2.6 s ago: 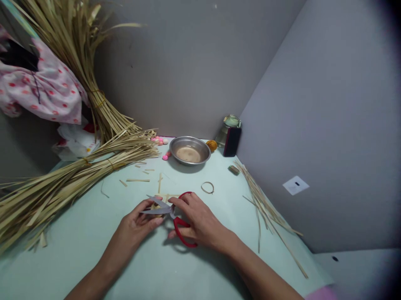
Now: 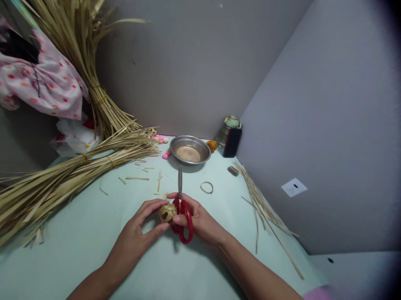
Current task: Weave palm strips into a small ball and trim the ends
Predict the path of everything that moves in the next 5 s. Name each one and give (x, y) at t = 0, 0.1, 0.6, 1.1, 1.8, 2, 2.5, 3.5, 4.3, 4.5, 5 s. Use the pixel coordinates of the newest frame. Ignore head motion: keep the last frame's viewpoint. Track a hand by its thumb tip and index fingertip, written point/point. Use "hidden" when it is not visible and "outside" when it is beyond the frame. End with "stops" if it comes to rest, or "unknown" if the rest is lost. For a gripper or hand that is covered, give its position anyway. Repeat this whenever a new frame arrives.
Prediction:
small woven palm ball: (167, 214) (166, 215) (166, 218) (158, 209) (155, 208) (156, 208) (158, 207) (156, 212) (158, 208) (157, 208) (154, 212)
red-handled scissors: (181, 205) (181, 205) (181, 202) (178, 203) (177, 209) (178, 210) (178, 207) (174, 213) (182, 204) (177, 208) (176, 211)
left hand: (167, 219)/(168, 205) (168, 219)/(167, 206) (170, 221)/(167, 208) (162, 209)/(162, 202) (160, 207)/(160, 195) (160, 207)/(162, 196) (161, 210)/(161, 197) (166, 215)/(160, 206) (162, 216)/(158, 200) stops
right hand: (173, 220)/(168, 198) (173, 219)/(168, 198) (168, 221)/(175, 197) (166, 229)/(173, 197) (173, 223)/(171, 205) (176, 221)/(173, 209) (170, 226)/(172, 199) (168, 234)/(169, 204) (174, 218)/(175, 198) (171, 226)/(172, 200) (173, 224)/(171, 209)

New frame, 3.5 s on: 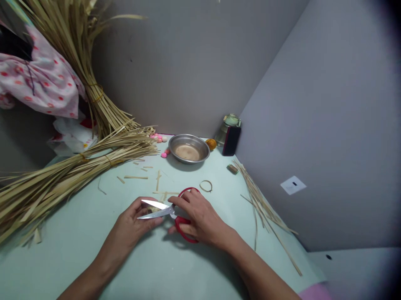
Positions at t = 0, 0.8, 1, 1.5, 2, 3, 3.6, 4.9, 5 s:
small woven palm ball: (155, 211) (157, 207) (156, 207) (153, 211) (163, 217) (157, 208) (162, 217) (143, 199) (142, 198)
red-handled scissors: (173, 212) (181, 203) (176, 207) (175, 210) (181, 205) (181, 201) (179, 207) (176, 212) (176, 212)
left hand: (164, 214)/(158, 205) (161, 215)/(157, 199) (160, 213)/(158, 197) (161, 214)/(156, 198) (165, 223)/(168, 208) (160, 214)/(155, 200) (163, 221)/(165, 208) (146, 197)/(145, 190) (146, 196)/(146, 188)
right hand: (167, 232)/(167, 202) (173, 216)/(174, 197) (169, 224)/(171, 198) (172, 222)/(170, 207) (168, 222)/(170, 201) (168, 221)/(174, 193) (172, 217)/(172, 202) (166, 235)/(171, 213) (166, 237)/(171, 214)

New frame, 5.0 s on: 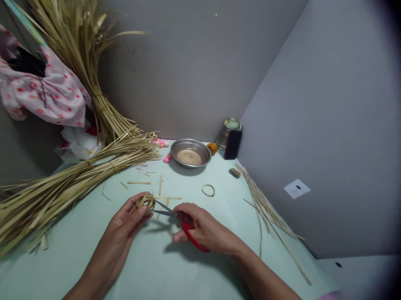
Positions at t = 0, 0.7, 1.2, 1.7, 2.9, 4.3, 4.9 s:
small woven palm ball: (145, 203) (149, 207) (147, 204) (156, 211) (167, 223) (160, 215) (159, 213)
red-handled scissors: (179, 217) (179, 216) (180, 214) (178, 216) (182, 211) (182, 208) (179, 215)
left hand: (148, 202)/(149, 194) (149, 203)/(154, 196) (147, 202)/(151, 197) (158, 209)/(159, 203) (175, 232)/(169, 211) (165, 222)/(159, 206) (163, 220)/(161, 204)
right hand: (169, 244)/(174, 219) (168, 238)/(174, 220) (168, 235)/(173, 215) (167, 241)/(173, 216) (172, 227)/(171, 208) (168, 246)/(175, 203) (174, 250)/(171, 207)

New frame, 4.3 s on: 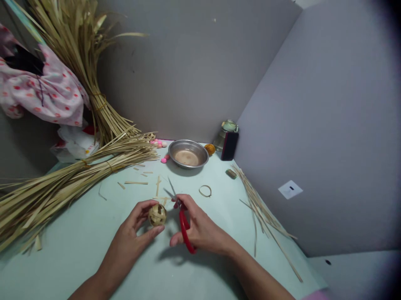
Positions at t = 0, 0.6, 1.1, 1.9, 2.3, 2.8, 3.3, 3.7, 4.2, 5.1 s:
small woven palm ball: (157, 215) (156, 213) (156, 214) (159, 216) (166, 219) (162, 218) (153, 209) (121, 197) (166, 229) (209, 195)
red-handled scissors: (179, 208) (176, 214) (177, 213) (180, 210) (179, 209) (184, 205) (184, 204) (171, 231) (175, 243) (175, 243)
left hand: (162, 222)/(156, 206) (160, 220)/(158, 204) (160, 217)/(161, 203) (163, 224)/(163, 206) (166, 228)/(166, 207) (163, 226)/(163, 209) (157, 213)/(152, 202) (114, 194)/(127, 191) (172, 232)/(176, 222) (159, 180)/(148, 168)
right hand: (165, 245)/(172, 203) (170, 249)/(168, 207) (177, 226)/(170, 219) (168, 221)/(168, 208) (167, 232)/(168, 204) (170, 223)/(174, 197) (174, 213)/(181, 201) (180, 243)/(171, 226) (162, 249)/(151, 224) (205, 201)/(202, 190)

